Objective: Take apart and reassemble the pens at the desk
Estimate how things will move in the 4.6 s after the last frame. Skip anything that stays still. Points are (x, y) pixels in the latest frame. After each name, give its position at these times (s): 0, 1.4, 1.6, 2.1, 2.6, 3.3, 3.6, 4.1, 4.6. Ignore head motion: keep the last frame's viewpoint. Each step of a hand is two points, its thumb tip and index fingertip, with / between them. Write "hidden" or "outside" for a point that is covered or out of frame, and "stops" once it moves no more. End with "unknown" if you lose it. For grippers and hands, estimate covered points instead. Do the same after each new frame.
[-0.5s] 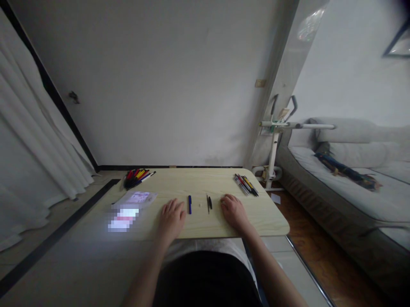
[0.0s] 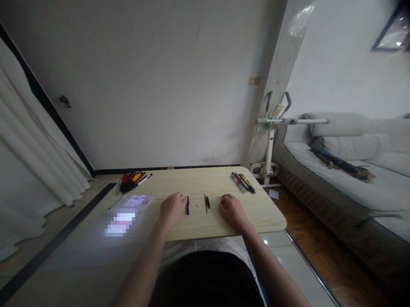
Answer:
right hand: (223, 205)/(222, 205) (223, 204)/(222, 205) (223, 204)/(222, 205) (223, 203)/(221, 204) (215, 201)/(212, 199) (201, 205)/(196, 205) stops

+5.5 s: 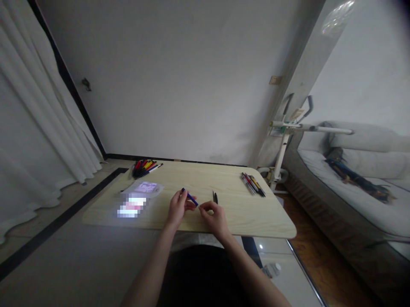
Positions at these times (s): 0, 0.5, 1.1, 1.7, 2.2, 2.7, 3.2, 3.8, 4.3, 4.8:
blue pen barrel: (190, 198) (193, 200) (194, 200) (194, 200) (198, 199) (204, 200) (203, 201) (199, 197) (198, 193) (198, 193)
left hand: (188, 192)/(189, 194) (191, 194)/(189, 189) (191, 195)/(191, 189) (190, 195)/(192, 192) (192, 197)/(192, 195) (201, 203)/(202, 201) (203, 206)/(204, 205) (200, 203)/(201, 200) stops
right hand: (203, 209)/(200, 209) (203, 210)/(201, 209) (203, 210)/(202, 209) (203, 208)/(200, 210) (208, 204)/(204, 201) (216, 200)/(211, 199) (209, 204)/(207, 200) (225, 202)/(222, 197) (222, 207)/(216, 204) (219, 208)/(214, 206)

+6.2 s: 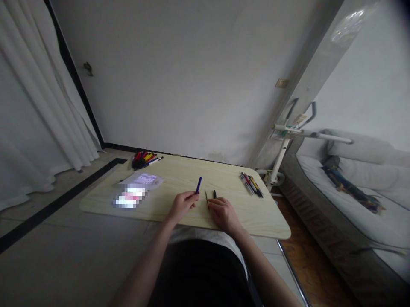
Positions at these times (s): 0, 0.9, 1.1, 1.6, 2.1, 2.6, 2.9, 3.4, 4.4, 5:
blue pen barrel: (198, 188) (197, 188) (197, 187) (194, 185) (188, 183) (186, 182) (184, 181) (184, 181) (190, 183) (195, 187)
thin ink refill: (207, 199) (203, 201) (202, 201) (200, 198) (195, 203) (194, 195) (193, 190) (192, 184) (218, 185) (228, 192)
left hand: (199, 196)/(201, 196) (198, 196)/(201, 196) (198, 196)/(201, 196) (196, 193)/(198, 195) (191, 191)/(192, 191) (189, 190)/(191, 189) (188, 189)/(189, 189) (187, 189)/(189, 191) (192, 192)/(193, 193) (196, 194)/(196, 193)
right hand: (213, 209)/(206, 207) (210, 214)/(204, 212) (209, 214)/(203, 214) (204, 209)/(204, 212) (198, 203)/(201, 204) (192, 198)/(193, 198) (191, 195)/(194, 195) (200, 184)/(200, 184) (220, 182)/(219, 184) (228, 191)/(225, 194)

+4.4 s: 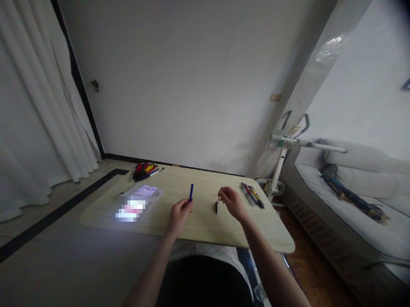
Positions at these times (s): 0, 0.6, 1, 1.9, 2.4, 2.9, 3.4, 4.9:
blue pen barrel: (191, 194) (196, 198) (201, 202) (203, 208) stops
thin ink refill: (219, 196) (226, 204) (227, 204) (227, 204) (227, 204) (226, 205) (224, 207) (222, 210)
left hand: (193, 203)/(194, 204) (197, 205)/(197, 204) (199, 209)/(200, 206) (202, 213)/(204, 208) stops
right hand: (220, 193)/(220, 195) (229, 202)/(227, 205) (230, 203)/(229, 207) (236, 203)/(233, 206) (235, 203)/(232, 206) (232, 204)/(228, 207) (228, 205)/(223, 208) (222, 207)/(218, 212)

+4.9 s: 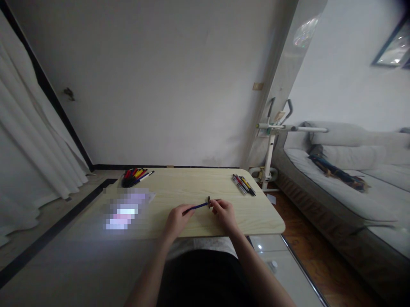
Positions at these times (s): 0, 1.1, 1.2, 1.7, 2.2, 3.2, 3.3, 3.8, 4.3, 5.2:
thin ink refill: (213, 204) (205, 206) (204, 206) (200, 207) (200, 207) (200, 207) (201, 207) (200, 207) (200, 208) (199, 203)
right hand: (213, 201)/(210, 207) (207, 206)/(205, 208) (206, 207)/(204, 208) (202, 208)/(200, 209) (202, 206)/(201, 209) (203, 207)/(200, 210) (203, 207)/(200, 211) (201, 208)/(199, 210) (202, 208)/(200, 212) (210, 206)/(207, 206)

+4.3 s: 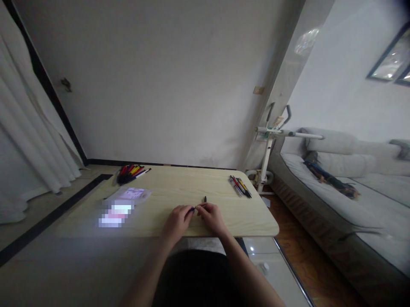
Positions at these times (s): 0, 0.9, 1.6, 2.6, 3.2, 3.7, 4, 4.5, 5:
blue pen barrel: (190, 211) (187, 208) (187, 208) (185, 204) (183, 205) (185, 209) (187, 211) (189, 214) (189, 214)
thin ink refill: (197, 207) (196, 202) (195, 203) (193, 198) (190, 196) (191, 197) (195, 201) (198, 204) (199, 204)
left hand: (193, 213)/(196, 210) (190, 210)/(191, 209) (190, 210)/(191, 210) (187, 207)/(188, 209) (186, 207)/(188, 209) (189, 208)/(190, 210) (192, 211)/(192, 213) (194, 213)/(194, 216) (195, 214)/(194, 216)
right hand: (199, 207)/(197, 211) (206, 206)/(204, 206) (204, 203)/(203, 204) (202, 203)/(202, 204) (202, 204)/(201, 204) (209, 201)/(206, 195) (209, 201)/(208, 196) (210, 201)/(207, 200) (211, 199)/(208, 202)

